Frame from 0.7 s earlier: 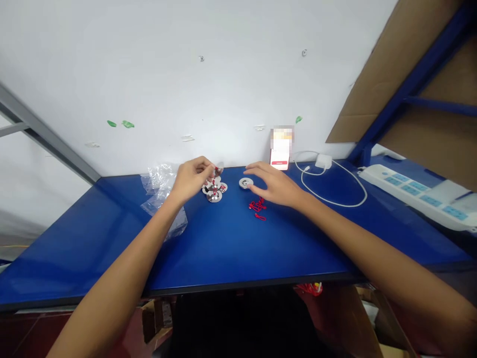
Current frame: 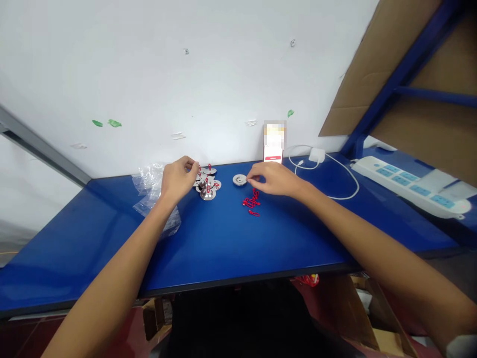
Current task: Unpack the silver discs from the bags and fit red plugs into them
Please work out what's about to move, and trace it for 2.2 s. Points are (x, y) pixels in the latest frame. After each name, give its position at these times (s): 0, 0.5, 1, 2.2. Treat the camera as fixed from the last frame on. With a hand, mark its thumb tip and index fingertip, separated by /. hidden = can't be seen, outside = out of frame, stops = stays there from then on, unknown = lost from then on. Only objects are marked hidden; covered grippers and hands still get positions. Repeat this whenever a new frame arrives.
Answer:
small red plug: hidden (244, 202) (237, 184) (235, 186)
left hand: (196, 164)/(197, 168) (216, 175)/(218, 180) (230, 186)/(235, 180) (234, 186)/(240, 186)
right hand: (252, 181)/(248, 184) (245, 205)/(245, 204) (240, 187)/(237, 183) (237, 188)/(241, 195)

